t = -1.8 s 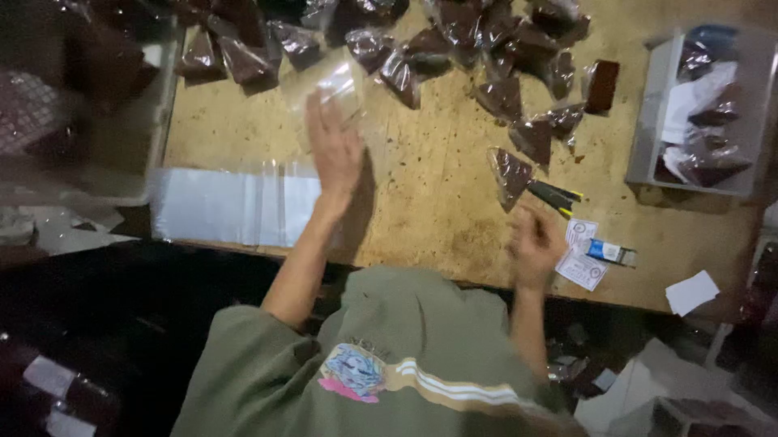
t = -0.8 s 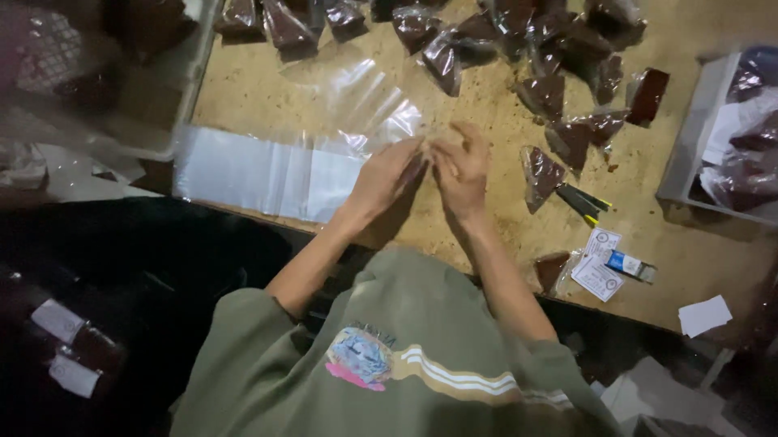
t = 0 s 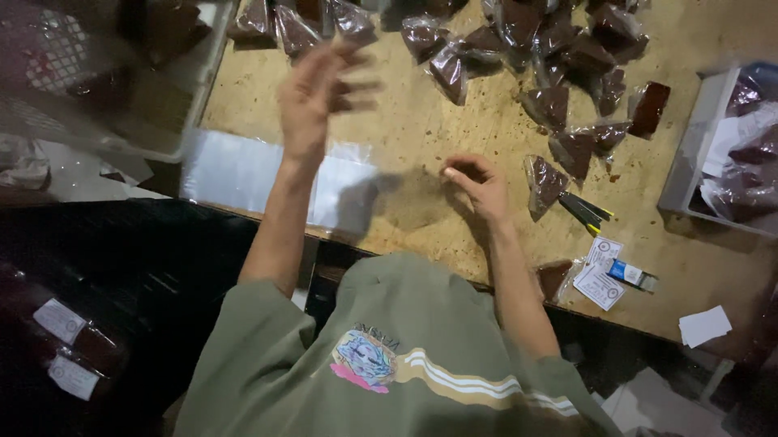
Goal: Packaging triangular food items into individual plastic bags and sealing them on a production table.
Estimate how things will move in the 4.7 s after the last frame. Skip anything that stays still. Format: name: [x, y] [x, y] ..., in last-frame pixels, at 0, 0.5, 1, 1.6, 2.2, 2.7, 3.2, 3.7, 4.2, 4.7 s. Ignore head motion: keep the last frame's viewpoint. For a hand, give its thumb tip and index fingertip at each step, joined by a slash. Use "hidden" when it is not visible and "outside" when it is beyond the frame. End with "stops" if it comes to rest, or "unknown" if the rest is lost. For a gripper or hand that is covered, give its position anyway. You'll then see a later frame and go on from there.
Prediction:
clear plastic bag: [407, 198] [451, 149] [450, 137] [478, 143] [478, 143] [478, 143] [478, 143] [434, 117] [440, 120] [447, 120]
clear plastic bag: hidden hidden [351, 96] [426, 104] [426, 104] [426, 104] [426, 104] [426, 104] [426, 104] [442, 95]
wrapped brown triangular piece: [449, 75] [449, 75] [449, 75] [465, 64] [506, 170] [515, 140] [517, 158] [513, 169] stops
wrapped brown triangular piece: [481, 50] [481, 50] [481, 50] [481, 50] [459, 95] [492, 128] [503, 146] [504, 163] stops
left hand: [337, 58]/[351, 39] [444, 184]/[456, 151] [364, 118]/[337, 86] [491, 66]/[498, 34] [476, 98]/[451, 71] [508, 119]/[490, 108] [486, 129]/[495, 99] [462, 169]/[455, 154] [453, 152]/[445, 139] [460, 163]/[449, 140]
right hand: [448, 171]/[448, 161] [456, 157]/[454, 162] [449, 172]/[469, 156] [504, 169]/[504, 160] [512, 166]/[515, 155] [503, 144]/[547, 115] [499, 164]/[510, 126] [500, 188]/[506, 160] stops

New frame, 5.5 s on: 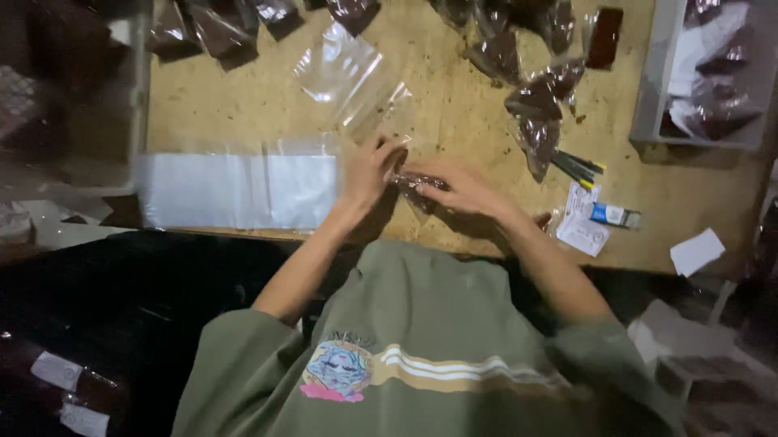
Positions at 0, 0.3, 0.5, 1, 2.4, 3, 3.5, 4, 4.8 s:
clear plastic bag: [374, 109] [364, 89] [364, 97] [354, 102] [341, 100] [381, 107] [381, 107] [381, 107] [355, 105]
wrapped brown triangular piece: [425, 191] [415, 145] [408, 143] [387, 139] [360, 135] [403, 117] [403, 117] [403, 117] hidden
wrapped brown triangular piece: [412, 185] [406, 137] [405, 130] [385, 128] [356, 124] [401, 105] [401, 105] [401, 105] hidden
wrapped brown triangular piece: hidden hidden hidden hidden hidden outside outside [448, 50] [438, 142]
wrapped brown triangular piece: [495, 57] [495, 57] [495, 57] [495, 57] [495, 57] [495, 57] [485, 67] [468, 64] [452, 138]
left hand: [402, 151]/[405, 149] [399, 163]/[387, 156] [412, 163]/[398, 166] [407, 174]/[397, 172] [342, 118]/[324, 86] [418, 26]/[415, 0] outside [454, 45]/[436, 23] [408, 113]/[390, 80]
right hand: [418, 189]/[405, 169] [419, 137]/[424, 109] [416, 132]/[420, 118] [398, 142]/[389, 136] [395, 166]/[401, 175] [474, 101]/[475, 94] [481, 80]/[495, 48] [466, 94]/[468, 55] [435, 152]/[447, 80]

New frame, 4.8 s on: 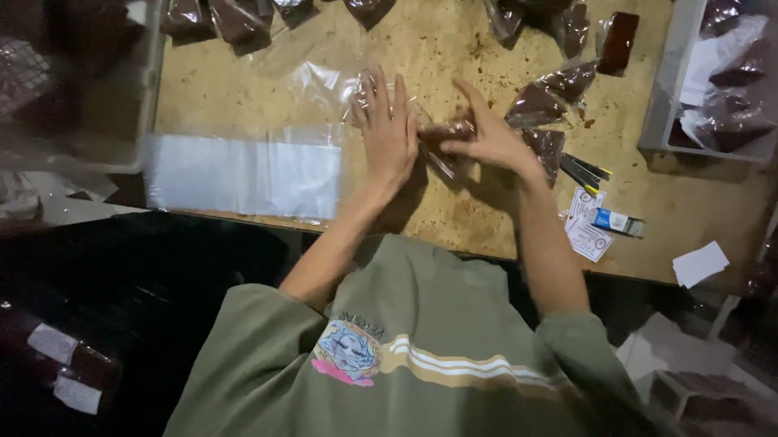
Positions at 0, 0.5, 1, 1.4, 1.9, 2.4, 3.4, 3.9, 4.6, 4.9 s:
clear plastic bag: [359, 97] [359, 80] [373, 68] [369, 64] [362, 64] [362, 64] [362, 64] [366, 75] stops
wrapped brown triangular piece: [440, 140] [397, 105] [391, 101] hidden hidden hidden hidden hidden hidden hidden
wrapped brown triangular piece: [455, 136] [405, 112] [396, 111] hidden hidden hidden hidden hidden hidden hidden
wrapped brown triangular piece: hidden hidden hidden hidden [574, 25] [529, 78] [470, 131] [459, 165] [407, 143] [463, 148]
wrapped brown triangular piece: hidden hidden hidden hidden [509, 17] [491, 52] [449, 133] [450, 164] [398, 139] [451, 143]
left hand: [412, 109]/[395, 74] [413, 133]/[397, 74] [382, 126]/[397, 47] [384, 131]/[394, 48] outside unknown
right hand: [437, 149]/[453, 79] [410, 104]/[404, 100] [402, 127]/[411, 148] [481, 68]/[479, 42] [551, 34]/[580, 12] [530, 92]/[541, 70] [456, 168]/[453, 86] [461, 189]/[445, 157] [403, 142]/[400, 111] [447, 168]/[442, 131]

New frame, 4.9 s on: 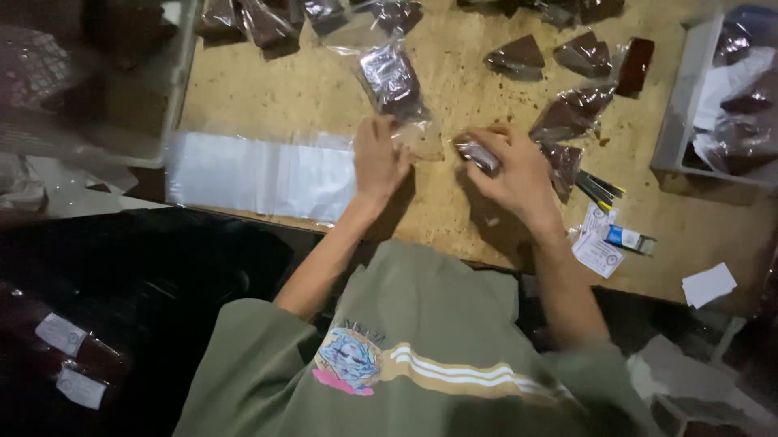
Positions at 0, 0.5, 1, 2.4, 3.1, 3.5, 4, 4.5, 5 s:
clear plastic bag: [389, 79] [389, 81] [389, 85] [382, 89] [406, 87] [406, 87] [406, 87] [406, 87] [388, 90]
wrapped brown triangular piece: [481, 153] [445, 176] [428, 127] [410, 124] hidden hidden hidden hidden hidden
wrapped brown triangular piece: [470, 148] [434, 169] [421, 121] [401, 114] hidden hidden hidden hidden hidden
wrapped brown triangular piece: [515, 56] [515, 56] [515, 56] [515, 56] [528, 58] [545, 152] [528, 164] [513, 121] [468, 186]
wrapped brown triangular piece: hidden hidden hidden hidden hidden hidden hidden [504, 104] [457, 177]
left hand: [404, 142]/[392, 121] [408, 130]/[412, 113] [406, 148]/[393, 156] [421, 163]/[415, 161] [496, 77]/[535, 41] [565, 94]/[558, 65] unknown
right hand: [464, 172]/[462, 136] [433, 181]/[425, 158] [424, 128]/[430, 110] [412, 134]/[414, 131] [503, 159]/[496, 155] [530, 151]/[552, 136] [525, 161]/[543, 144] [503, 123]/[524, 90] [454, 199]/[467, 150]

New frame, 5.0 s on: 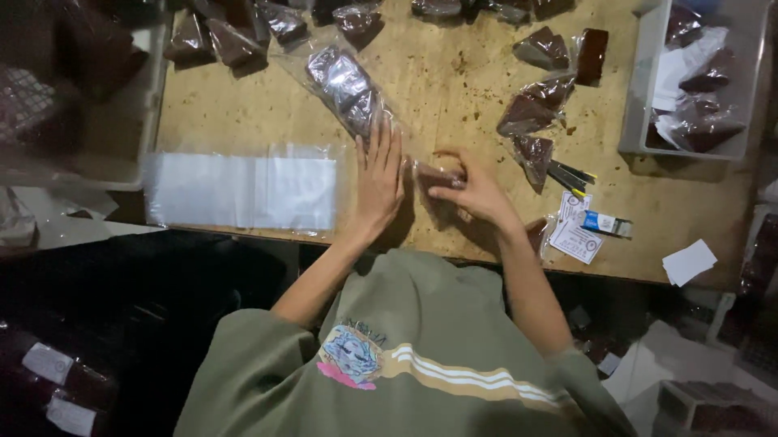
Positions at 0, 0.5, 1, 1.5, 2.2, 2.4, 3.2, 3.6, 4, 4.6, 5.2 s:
clear plastic bag: [349, 97] [344, 95] [359, 99] [359, 103] [362, 64] [367, 68] [363, 77] [358, 79] [359, 77] [366, 79] [366, 79]
wrapped brown triangular piece: [440, 185] [398, 146] [371, 127] [374, 127] [375, 96] [379, 102] [383, 105] [379, 102] [381, 102] stops
wrapped brown triangular piece: [429, 176] [393, 137] hidden hidden hidden hidden hidden hidden hidden hidden hidden
white printed paper label: hidden hidden hidden hidden [582, 242] [582, 242] [580, 214] [594, 206] [597, 194] [603, 192] [460, 179]
left hand: [400, 163]/[400, 129] [391, 149]/[387, 116] [382, 171]/[391, 153] [378, 193]/[392, 151] [366, 161]/[387, 125] [387, 163]/[396, 134] [393, 174]/[410, 138] [426, 165]/[424, 144] [429, 165]/[427, 144] [450, 172]/[447, 139] [461, 175]/[458, 169]
right hand: [427, 198]/[436, 150] [405, 147]/[400, 148] [396, 162]/[380, 115] [391, 153]/[387, 131] [630, 158]/[629, 148] [607, 217]/[610, 198] [589, 200]/[595, 202] [606, 193]/[612, 194] [616, 186]/[623, 181] [611, 173]/[613, 164] [469, 165]/[478, 164]

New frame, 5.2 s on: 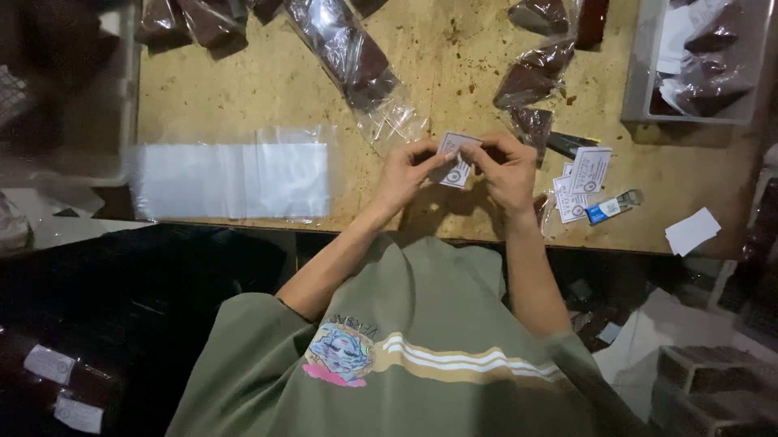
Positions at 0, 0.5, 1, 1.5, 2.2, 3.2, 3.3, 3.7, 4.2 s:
white printed paper label: [455, 160] [462, 139] [488, 147] [489, 151] [486, 154] [483, 157] [484, 157] [475, 164] [462, 169]
left hand: [456, 155]/[453, 149] [458, 147]/[457, 141] [471, 165]/[483, 145] [475, 170]/[485, 155] [469, 171]/[480, 159] [474, 180]/[478, 166] [473, 178]/[478, 168] [467, 168]/[472, 156] [459, 165]/[454, 144]
right hand: [464, 144]/[473, 143] [481, 137]/[500, 130] [482, 146]/[488, 160] [486, 154]/[489, 166] [481, 161]/[482, 172] [486, 167]/[486, 180] [484, 168]/[484, 180] [490, 153]/[492, 166] [476, 164]/[495, 169]

